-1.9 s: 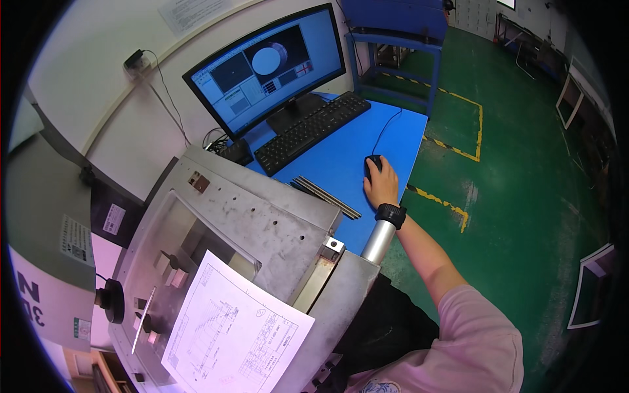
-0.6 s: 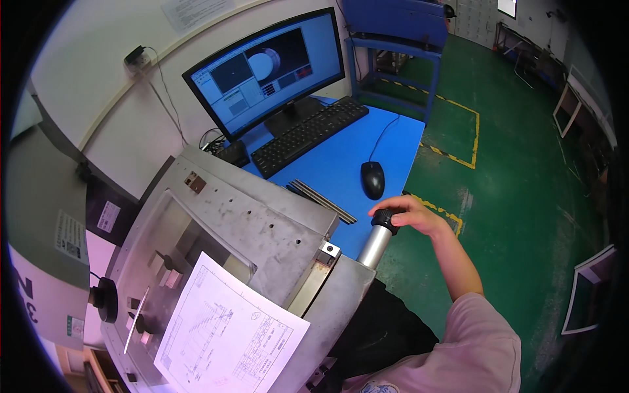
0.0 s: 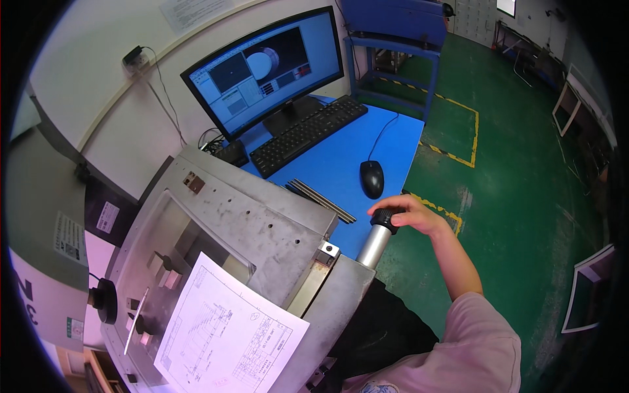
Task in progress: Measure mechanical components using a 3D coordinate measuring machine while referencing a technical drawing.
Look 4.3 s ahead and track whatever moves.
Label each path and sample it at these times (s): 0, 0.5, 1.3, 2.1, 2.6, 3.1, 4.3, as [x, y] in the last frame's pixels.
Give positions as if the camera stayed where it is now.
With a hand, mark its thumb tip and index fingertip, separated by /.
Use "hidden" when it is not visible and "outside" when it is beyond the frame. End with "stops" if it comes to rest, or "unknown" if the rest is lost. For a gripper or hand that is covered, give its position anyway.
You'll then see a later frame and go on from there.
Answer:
black adjustment knob on silver shaft: [385, 220] [386, 219] [387, 219] [387, 216] [404, 196] [411, 191] [409, 194]
right hand: [395, 222]/[372, 211] [395, 221]/[372, 211] [395, 220]/[373, 212] [395, 220]/[373, 211] [409, 185]/[385, 189] [414, 181]/[394, 183] [410, 183]/[390, 185]

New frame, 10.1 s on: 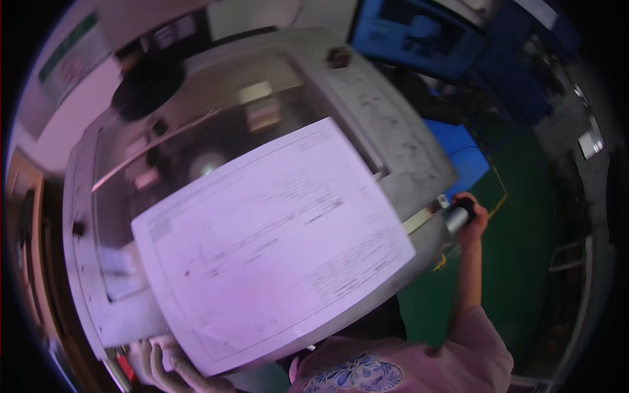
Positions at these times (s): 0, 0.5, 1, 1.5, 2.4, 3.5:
black adjustment knob on silver shaft: [464, 209] [457, 209] [450, 207] stops
left hand: [169, 362]/[153, 346] [173, 363]/[154, 344] [128, 380]/[115, 385] [121, 385]/[109, 384] [116, 392]/[114, 385] outside/[113, 384]
right hand: [478, 206]/[458, 194] [473, 210]/[455, 192] [471, 206]/[450, 190] [467, 209]/[451, 194] [468, 214]/[452, 192] [468, 215]/[452, 193]

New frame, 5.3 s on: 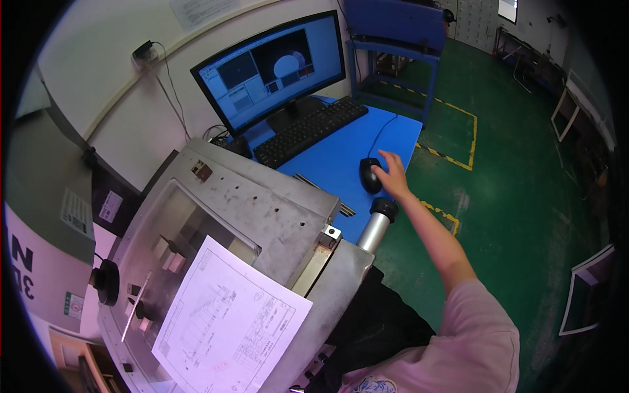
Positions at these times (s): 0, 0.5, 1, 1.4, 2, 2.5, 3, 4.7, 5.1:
right hand: [371, 170]/[378, 151] [358, 179]/[364, 160] [358, 177]/[364, 160] unknown

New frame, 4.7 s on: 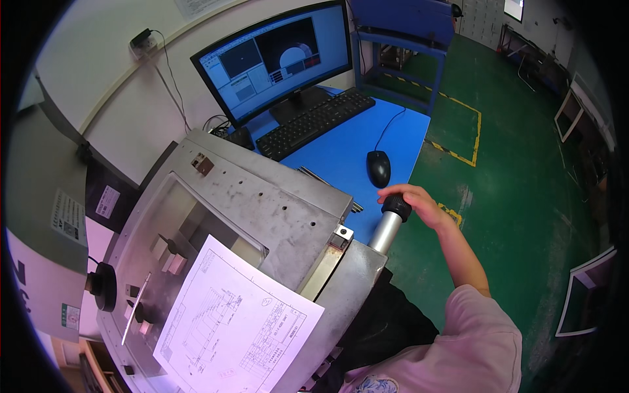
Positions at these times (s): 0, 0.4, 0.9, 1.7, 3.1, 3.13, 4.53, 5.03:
black adjustment knob on silver shaft: [397, 207] [397, 207] [395, 208] [411, 190] [419, 186] [419, 187] [405, 192] [402, 195]
left hand: outside outside [150, 388]/[143, 386] outside outside outside outside/[313, 388] [299, 387]/[316, 381]
right hand: [405, 194]/[382, 192] [406, 194]/[382, 192] [404, 196]/[381, 193] [423, 175]/[400, 175] [422, 169]/[404, 176] [420, 170]/[402, 176] [382, 163]/[401, 174] [397, 182]/[395, 192]

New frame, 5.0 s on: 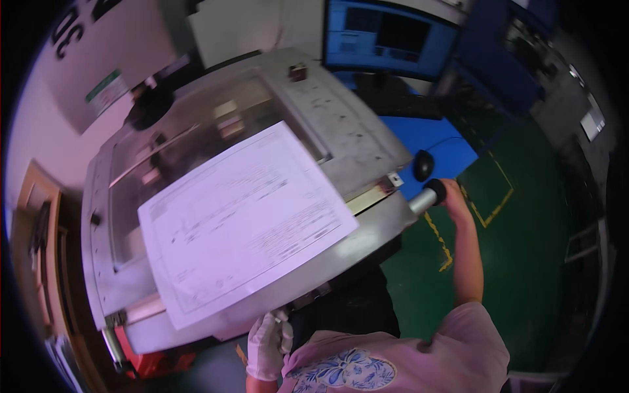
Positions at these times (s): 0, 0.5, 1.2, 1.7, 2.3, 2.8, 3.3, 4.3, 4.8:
left hand: [267, 316]/[286, 317] [262, 319]/[280, 317] [219, 348]/[236, 343] [137, 364]/[134, 356] [111, 364]/[106, 362] [105, 346]/[98, 345] [104, 331]/[96, 332] unknown
right hand: [436, 179]/[430, 187] [436, 180]/[428, 187] [426, 165]/[428, 182] [429, 174]/[427, 185] [437, 167]/[436, 182] [434, 164]/[433, 179] [427, 167]/[425, 178] [440, 167]/[440, 178] [440, 179]/[436, 187]

